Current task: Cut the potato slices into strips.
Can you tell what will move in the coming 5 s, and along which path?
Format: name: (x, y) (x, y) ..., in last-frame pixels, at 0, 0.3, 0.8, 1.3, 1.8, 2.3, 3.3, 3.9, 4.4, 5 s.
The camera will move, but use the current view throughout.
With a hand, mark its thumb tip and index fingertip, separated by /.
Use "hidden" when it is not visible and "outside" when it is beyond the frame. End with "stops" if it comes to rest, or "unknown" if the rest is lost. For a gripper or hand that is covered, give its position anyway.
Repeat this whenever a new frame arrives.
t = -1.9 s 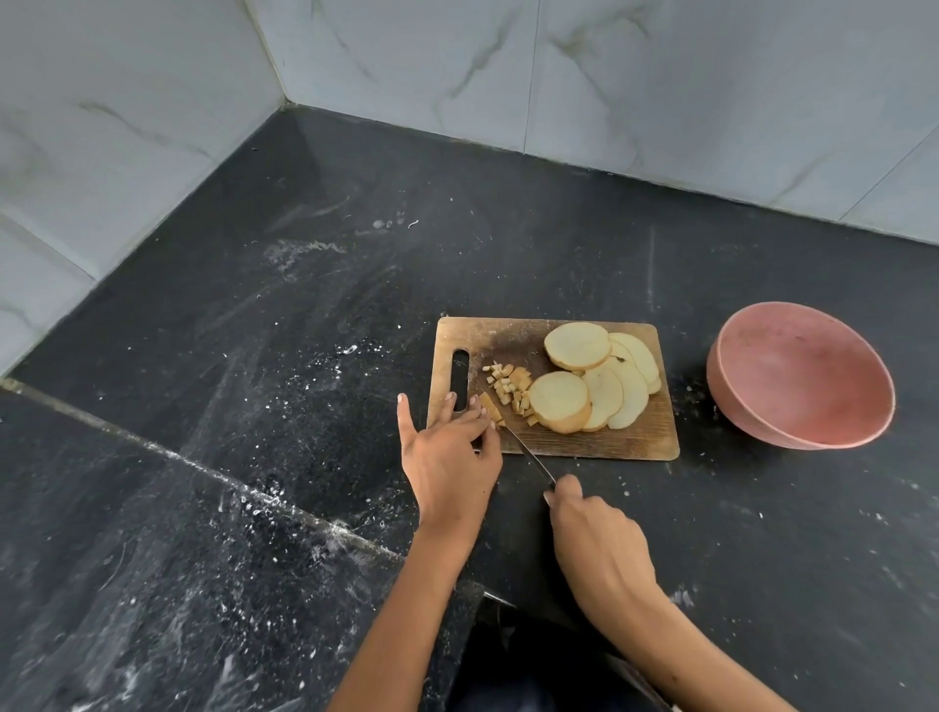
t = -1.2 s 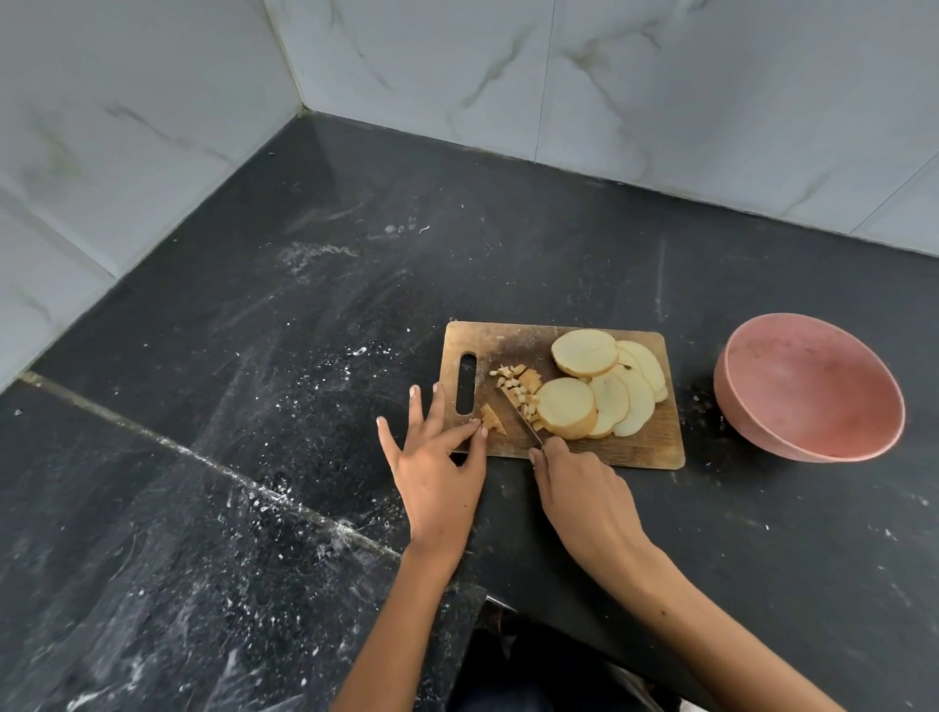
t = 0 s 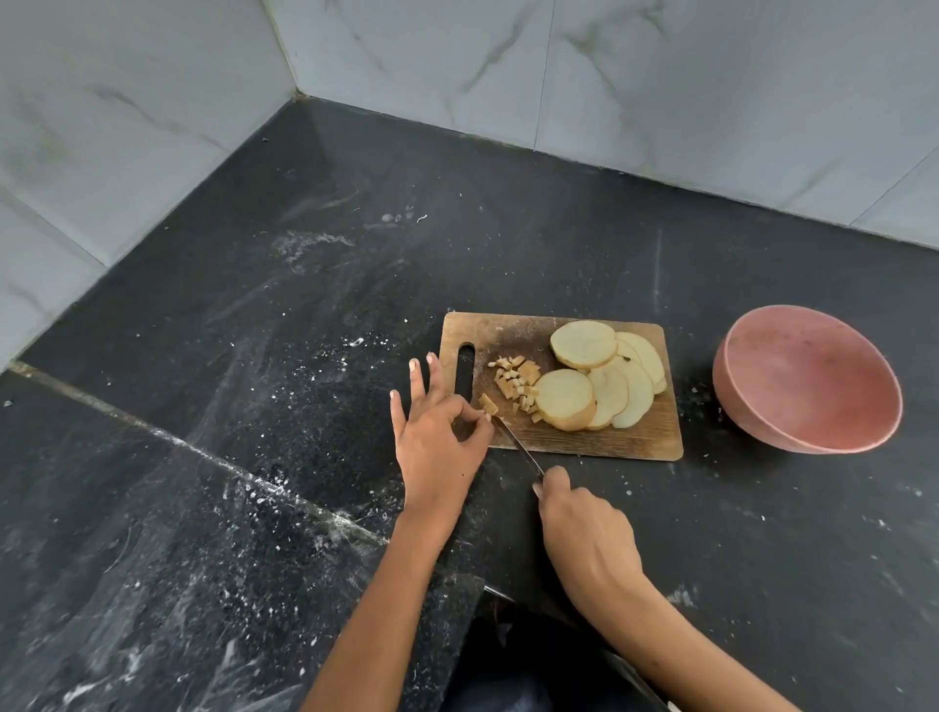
small knife with yellow handle: (528, 455) (527, 441) (564, 396) (541, 346) (549, 309) (512, 307) (525, 310) (576, 280) (636, 340) (563, 425)
stack of potato slices: (565, 398) (565, 398) (565, 398) (565, 398) (565, 398) (565, 398) (565, 398) (565, 398) (575, 398) (498, 431)
pile of diced potato: (516, 382) (516, 382) (516, 382) (522, 375) (519, 357) (514, 357) stops
left hand: (485, 417)/(480, 429) (484, 415)/(478, 428) (491, 411)/(494, 386) (520, 413)/(510, 367) (514, 387)/(519, 363) (494, 374)/(510, 337) (508, 404)/(518, 386) (518, 340)/(519, 283) (578, 425)/(566, 354) (509, 465)/(482, 407)
right hand: (538, 477)/(551, 495) (538, 460)/(550, 474) (544, 431)/(566, 439) (529, 410)/(554, 373) (538, 354)/(548, 340) (534, 341)/(528, 326) (530, 365)/(536, 338) (550, 328)/(573, 321) (594, 386)/(622, 388) (574, 428)/(596, 458)

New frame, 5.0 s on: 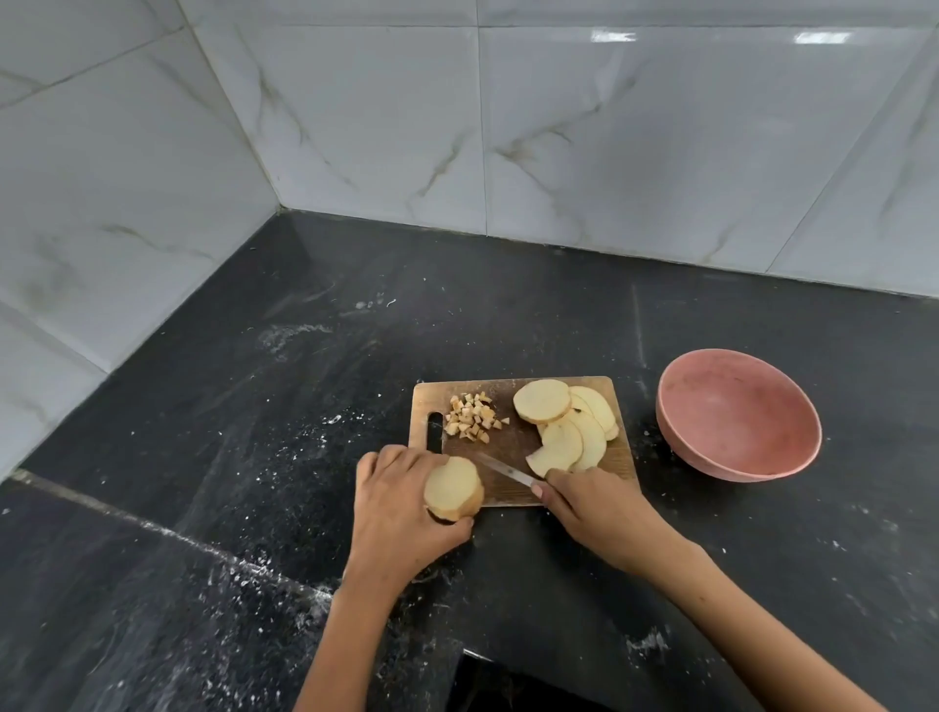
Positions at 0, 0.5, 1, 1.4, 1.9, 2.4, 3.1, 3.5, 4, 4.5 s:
small knife with yellow handle: (521, 477) (496, 457) (521, 473) (504, 474) (509, 490) (525, 496) (504, 475) (538, 496) (501, 475) (507, 487)
stack of potato slices: (453, 487) (446, 491) (464, 477) (470, 472) stops
left hand: (474, 521)/(448, 468) (470, 524)/(444, 476) (485, 503)/(463, 449) (485, 477)/(473, 442) (481, 477)/(470, 443) (486, 491)/(474, 455) (492, 484)/(481, 448) (493, 486)/(481, 450) (484, 484)/(471, 452) (486, 483)/(473, 454)
right hand: (531, 479)/(554, 506) (500, 461)/(518, 473) (527, 486)/(539, 494) (506, 487)/(515, 495) (530, 524)/(527, 512) (529, 510)/(544, 535) (516, 508)/(519, 505) (541, 512)/(553, 543) (504, 487)/(512, 507) (519, 519)/(522, 516)

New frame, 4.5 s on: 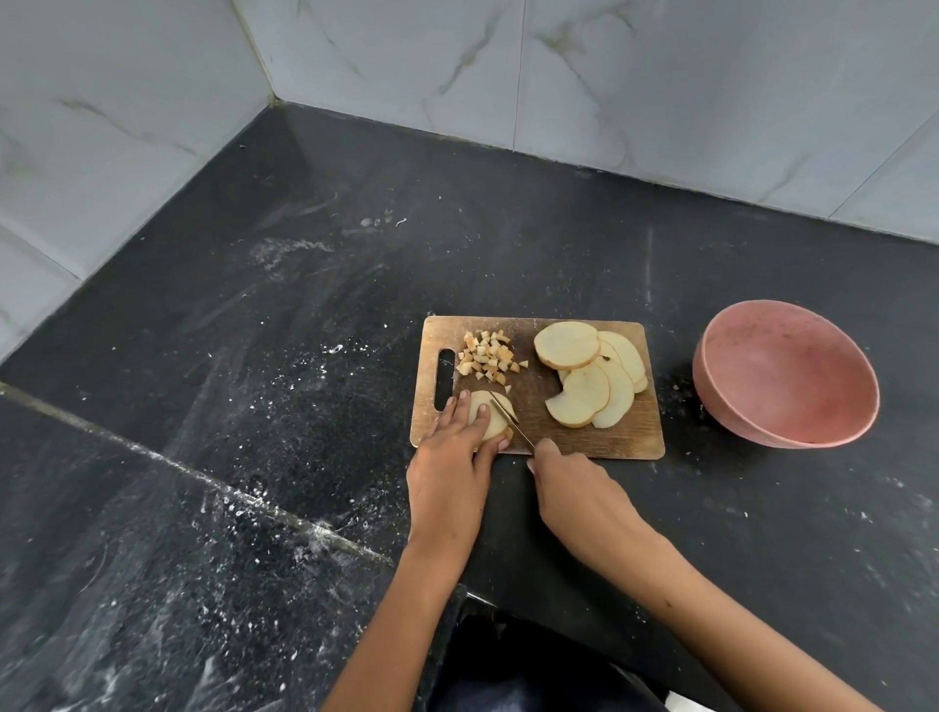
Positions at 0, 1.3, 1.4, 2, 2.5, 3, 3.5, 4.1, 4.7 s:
small knife with yellow handle: (522, 435) (553, 430) (537, 421) (503, 415) (549, 473) (511, 425) (503, 421) (553, 435) (496, 426)
left hand: (501, 430)/(487, 397) (493, 445)/(485, 404) (492, 443)/(481, 401) (488, 439)/(481, 401) (492, 439)/(481, 402) (487, 438)/(478, 406) (482, 436)/(477, 402) (484, 443)/(475, 411) (482, 445)/(477, 415)
right hand: (533, 468)/(536, 465) (564, 447)/(564, 478) (543, 434)/(546, 462) (513, 444)/(516, 435) (556, 498)/(570, 520) (516, 436)/(521, 460) (524, 459)/(519, 445) (559, 455)/(564, 488) (509, 444)/(515, 452)

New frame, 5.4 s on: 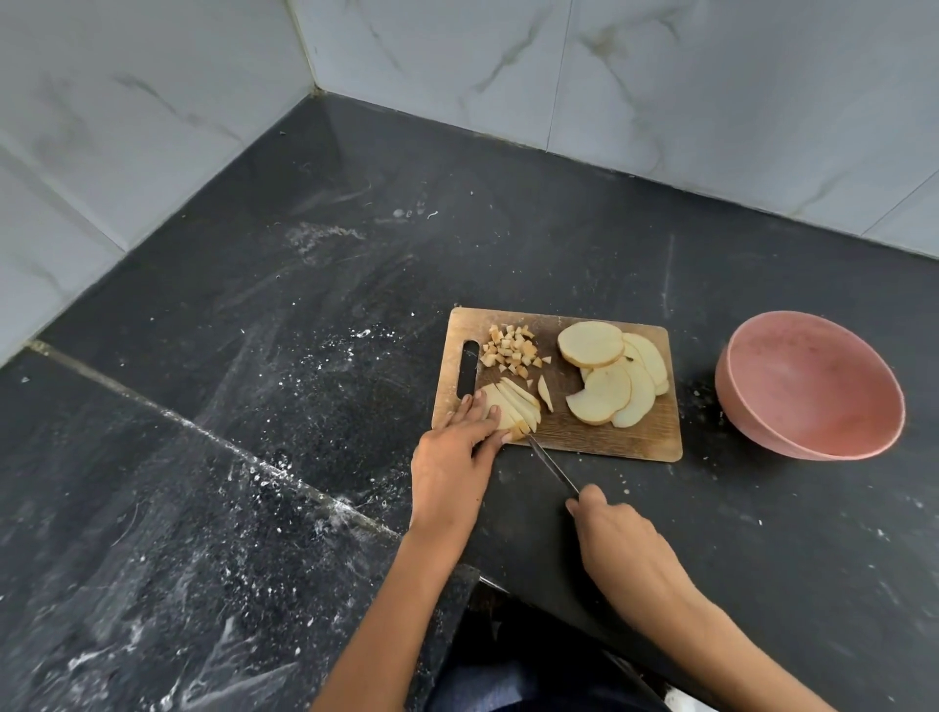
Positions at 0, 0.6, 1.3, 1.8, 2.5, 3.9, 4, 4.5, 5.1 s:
small knife with yellow handle: (558, 470) (527, 421) (525, 427) (520, 425) (519, 417) (539, 426) (533, 420) (518, 411) (527, 422)
right hand: (565, 495)/(581, 519) (534, 437)/(540, 461) (531, 448)/(543, 468) (524, 445)/(534, 463) (523, 433)/(534, 453) (544, 442)/(549, 475) (540, 434)/(545, 465) (521, 422)/(532, 437) (557, 467)/(545, 443)

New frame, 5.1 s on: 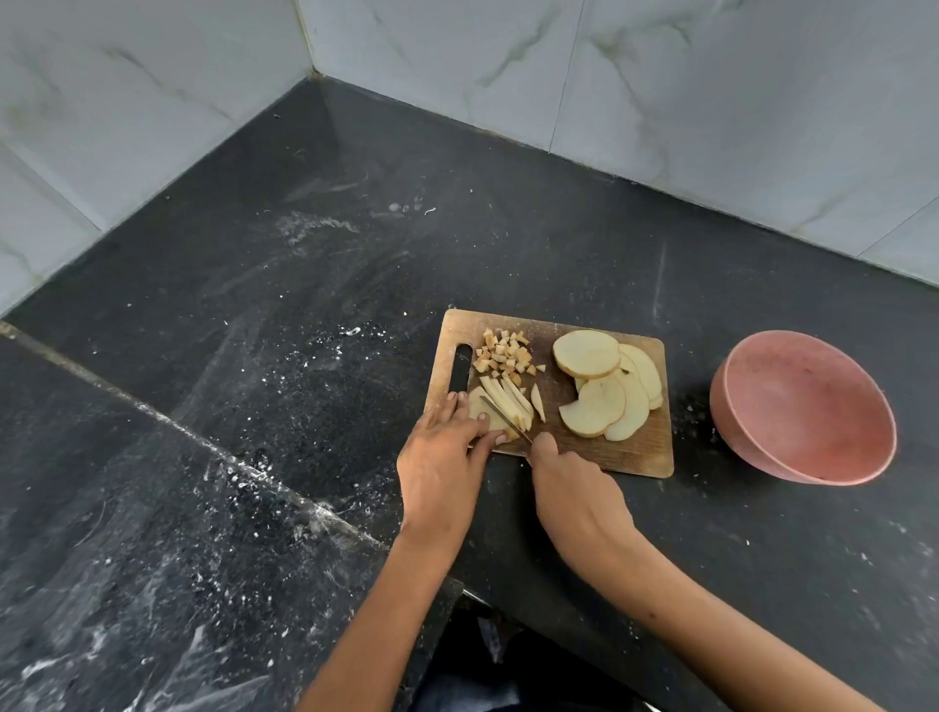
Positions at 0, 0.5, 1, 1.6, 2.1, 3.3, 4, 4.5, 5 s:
small knife with yellow handle: (519, 432) (527, 438) (546, 466) (512, 424) (512, 422) (503, 422) (521, 439) (527, 450) (522, 426)
right hand: (547, 480)/(536, 454) (546, 474)/(543, 471) (554, 492)/(571, 508) (519, 432)/(524, 445) (518, 444)/(528, 454) (521, 452)/(516, 448) (541, 478)/(535, 469) (533, 469)/(543, 489) (525, 442)/(531, 465)

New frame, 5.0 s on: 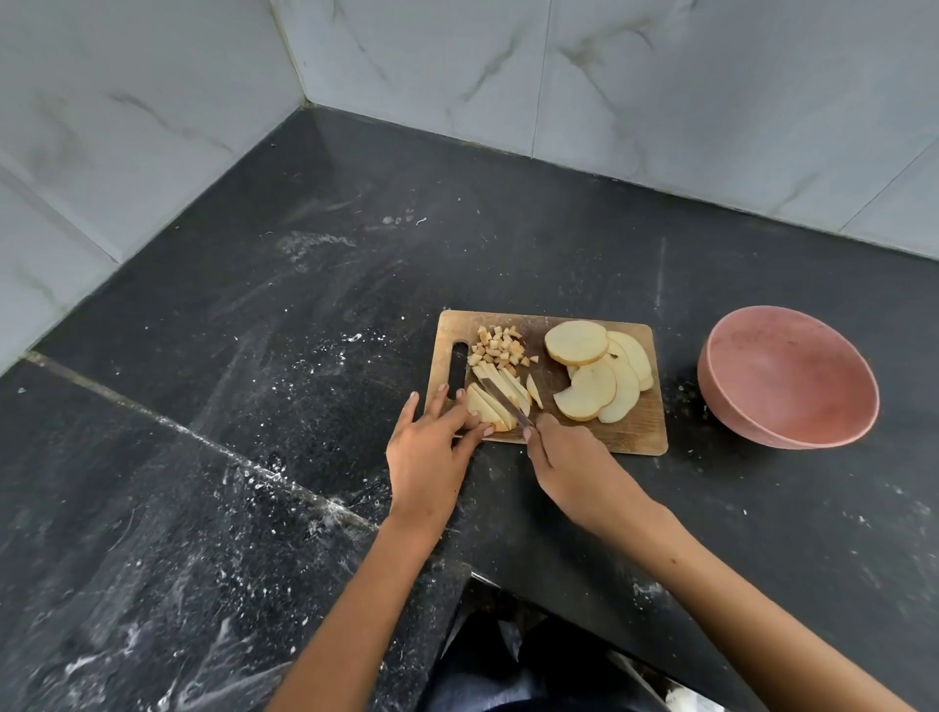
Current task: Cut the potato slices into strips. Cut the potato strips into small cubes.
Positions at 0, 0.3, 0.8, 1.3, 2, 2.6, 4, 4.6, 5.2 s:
small knife with yellow handle: (516, 413) (502, 412) (551, 449) (502, 411) (509, 431) (498, 422) (487, 415) (513, 442) (541, 464)
right hand: (520, 427)/(528, 449) (508, 429)/(512, 435) (554, 466)/(569, 495) (506, 420)/(518, 427) (530, 460)/(527, 455) (524, 445)/(518, 437) (512, 445)/(508, 442) (520, 458)/(528, 467) (551, 480)/(570, 510)

